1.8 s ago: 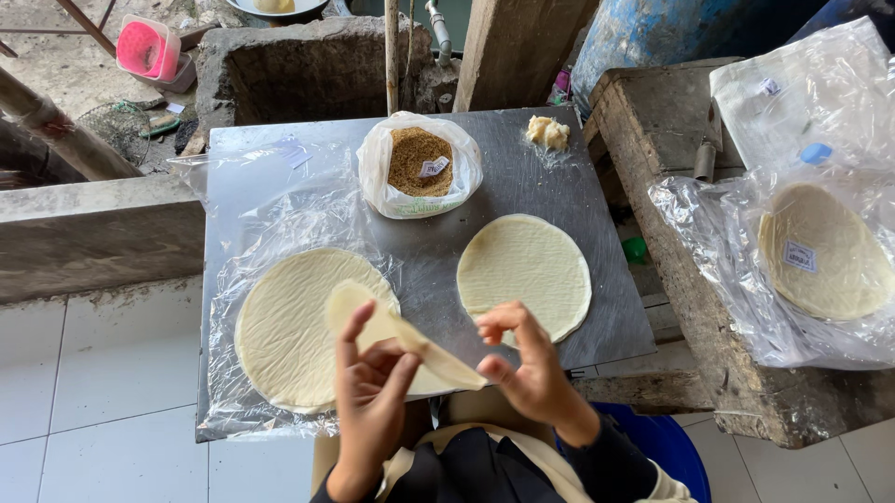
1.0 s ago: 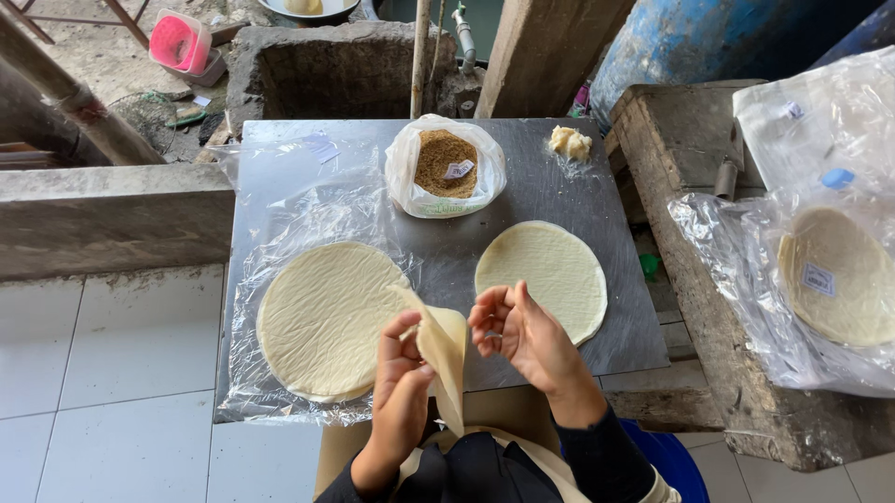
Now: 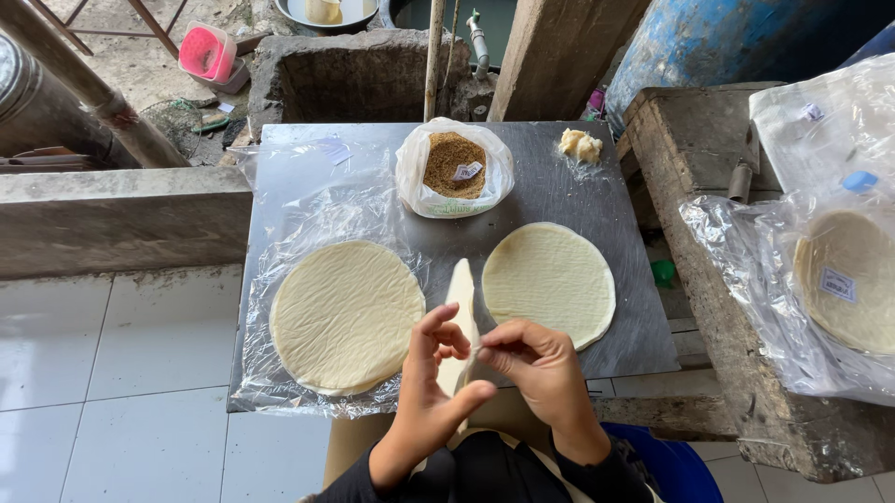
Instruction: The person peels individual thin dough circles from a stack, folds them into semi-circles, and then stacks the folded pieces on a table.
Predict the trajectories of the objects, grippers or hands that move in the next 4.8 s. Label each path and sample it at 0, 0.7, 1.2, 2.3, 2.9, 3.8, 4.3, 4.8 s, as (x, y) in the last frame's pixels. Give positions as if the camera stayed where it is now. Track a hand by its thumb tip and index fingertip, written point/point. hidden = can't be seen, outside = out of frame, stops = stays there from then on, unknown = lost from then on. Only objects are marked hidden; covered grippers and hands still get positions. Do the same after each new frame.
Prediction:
thin round dough sheet: (460, 319) (455, 353) (467, 354) (397, 341) (305, 346) (391, 350) (577, 281) (579, 314)
thin round dough sheet: hidden hidden (513, 344) (582, 238) (555, 246) (567, 230) stops
left hand: (477, 374)/(451, 309) (466, 335)/(453, 294) (444, 339)/(420, 292) (316, 331)/(296, 299) (266, 353)/(219, 323) (380, 330)/(353, 289) (574, 293)/(589, 246) (622, 284)/(663, 235)
right hand: (486, 350)/(483, 340) (466, 360)/(479, 325) (519, 302)/(513, 306) (650, 177)/(640, 177) (534, 269)/(527, 257) (510, 348)/(514, 300) (593, 289)/(589, 229) (623, 306)/(599, 281)

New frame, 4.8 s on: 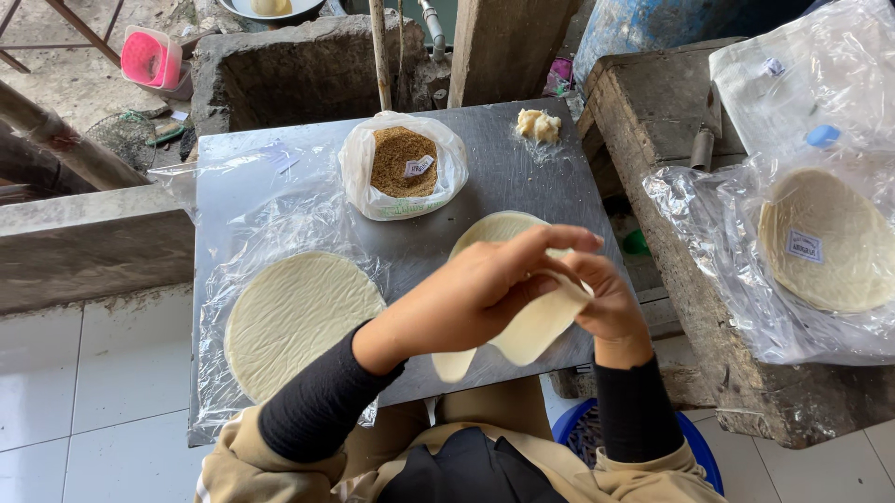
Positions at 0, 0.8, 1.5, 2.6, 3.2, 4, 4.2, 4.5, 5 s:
thin round dough sheet: (524, 319) (511, 287) (515, 284) (481, 306) stops
thin round dough sheet: (299, 324) (299, 324) (299, 324) (299, 324) (289, 321) (457, 225) (483, 274) (376, 360) (387, 341)
left hand: (554, 290)/(589, 236) (471, 241)/(476, 220) (473, 240)/(473, 210) (301, 403)/(228, 368) (292, 376)/(219, 357) (265, 383)/(192, 367) (279, 385)/(186, 375) (327, 365)/(365, 314) (331, 365)/(397, 331)
right hand: (576, 302)/(552, 277) (540, 235)/(547, 234) (544, 230)/(559, 216) (321, 395)/(310, 383) (317, 331)/(323, 328) (518, 186)/(509, 198) (500, 234)/(496, 255) (392, 356)/(386, 354) (386, 427)/(384, 388)

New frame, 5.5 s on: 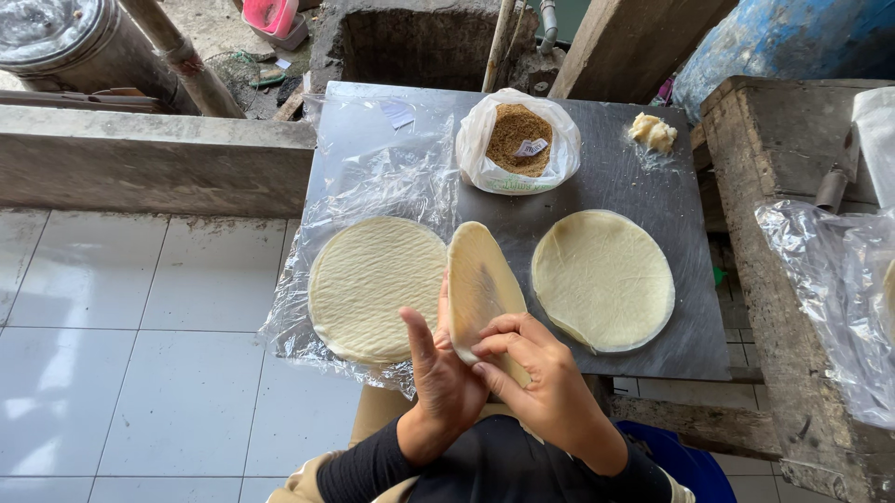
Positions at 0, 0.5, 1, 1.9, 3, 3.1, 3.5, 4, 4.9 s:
thin round dough sheet: (484, 298) (485, 294) (487, 301) (484, 306) (468, 335) (443, 336) (315, 354) (335, 343) (425, 327)
thin round dough sheet: hidden hidden hidden (505, 328) (562, 267) (588, 267) (673, 261) (586, 282) (594, 281)
left hand: (399, 312)/(462, 271) (443, 302)/(460, 268) (478, 338)/(459, 296) (479, 345)/(471, 301) (400, 320)/(404, 270) (355, 316)/(373, 278) (262, 339)/(262, 291) (297, 328)/(284, 285) (393, 322)/(375, 273)
right hand: (479, 369)/(480, 353) (481, 347)/(490, 338) (478, 350)/(484, 339) (514, 315)/(508, 317) (613, 224)/(603, 233) (669, 214)/(657, 220) (692, 209)/(677, 210) (626, 241)/(624, 238) (630, 258)/(658, 240)

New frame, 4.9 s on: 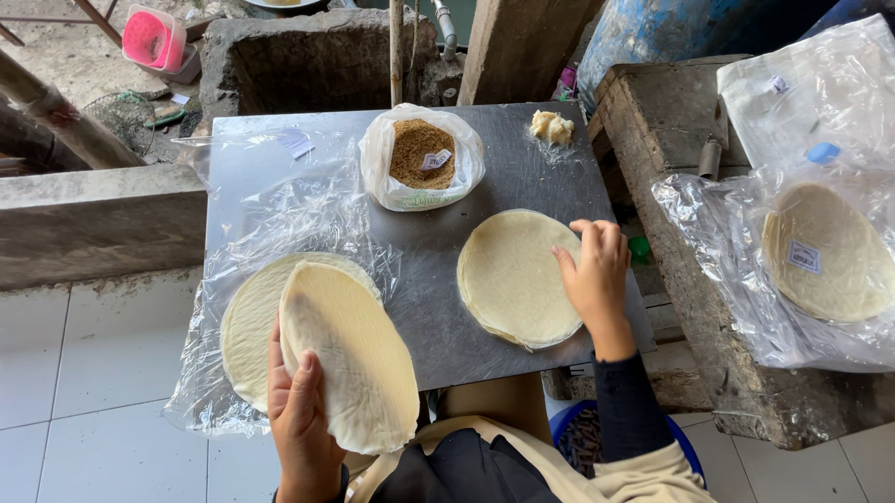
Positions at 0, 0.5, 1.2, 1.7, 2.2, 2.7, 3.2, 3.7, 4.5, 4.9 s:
thin round dough sheet: (350, 356) (342, 362) (330, 375) (334, 372) (333, 370) (385, 348) (407, 327) (413, 334) (414, 335) (413, 359)
thin round dough sheet: hidden hidden hidden hidden hidden hidden hidden hidden (444, 345) (445, 323)
left hand: (312, 358)/(292, 309) (311, 359)/(292, 310) (306, 365)/(286, 317) (308, 362)/(289, 316) (309, 363)/(292, 315) (381, 348)/(348, 300) (437, 355)/(399, 296) (432, 351)/(409, 298) (413, 370)/(417, 313) (371, 339)/(377, 303)
right hand: (550, 250)/(571, 229) (479, 322)/(485, 309) (484, 324)/(491, 313) (490, 315)/(492, 315) (491, 314)/(492, 313) (447, 368)/(456, 339) (448, 361)/(444, 356) (466, 349)/(460, 355) (452, 316)/(441, 324) (472, 281)/(468, 291)

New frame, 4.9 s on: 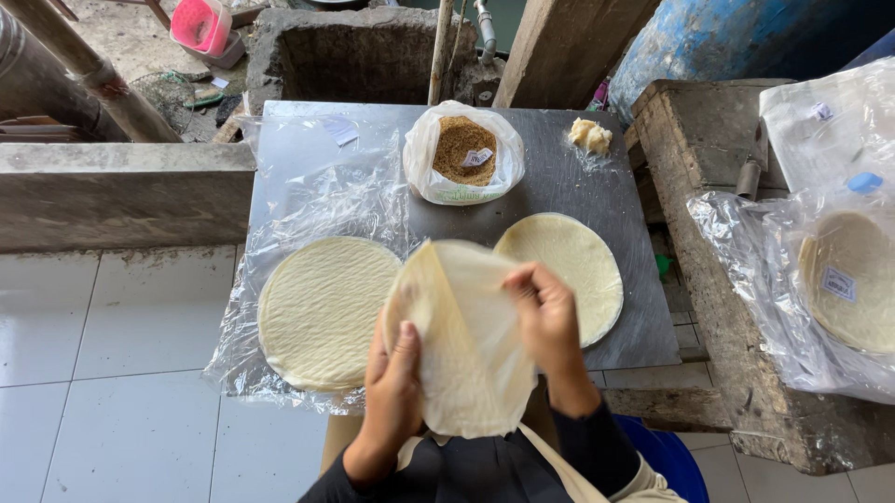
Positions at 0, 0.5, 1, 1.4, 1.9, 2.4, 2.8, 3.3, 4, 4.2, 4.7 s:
thin round dough sheet: (445, 349) (453, 298) (433, 309) (417, 312) (366, 317) (374, 319) (400, 324) (476, 311) (476, 322) stops
thin round dough sheet: (487, 314) (561, 280) (582, 265) (575, 265) (578, 267) (579, 267) (592, 276) stops
left hand: (406, 325)/(412, 291) (400, 287)/(405, 258) (369, 296)/(376, 269) (354, 301)/(361, 275) (336, 304)/(344, 276) (350, 304)/(357, 277) (386, 307)/(382, 274) (465, 318)/(449, 276) (484, 331)/(465, 283) (490, 338)/(468, 283) (481, 334)/(466, 286)
right hand: (508, 277)/(503, 287) (571, 233)/(573, 242) (584, 241)/(588, 250) (588, 240)/(595, 250) (593, 242)/(600, 252) (591, 241)/(599, 248) (606, 244)/(634, 239) (479, 355)/(491, 330) (493, 362)/(493, 334) (487, 363)/(492, 336) (500, 343)/(493, 336)

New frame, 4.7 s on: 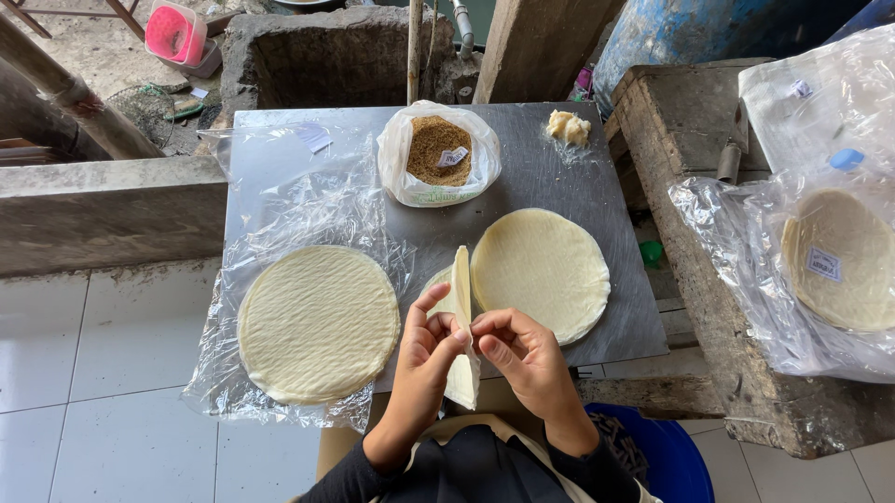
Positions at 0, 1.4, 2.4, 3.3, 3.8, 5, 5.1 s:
thin round dough sheet: (459, 327) (452, 333) (363, 301) (294, 335) (342, 324) (554, 256) (541, 271)
thin round dough sheet: hidden (476, 337) (584, 220) (528, 274) (533, 273) (552, 325) (552, 325)
left hand: (463, 336)/(447, 289) (439, 312)/(437, 283) (261, 303)/(286, 270) (236, 319)/(264, 280) (301, 302)/(324, 269) (505, 241)/(496, 203) (497, 250)/(494, 217)
right hand: (482, 344)/(475, 337) (486, 309)/(470, 303) (661, 175)/(648, 179) (562, 230)/(566, 235) (572, 242)/(587, 242) (598, 240)/(596, 233) (585, 248)/(588, 246)

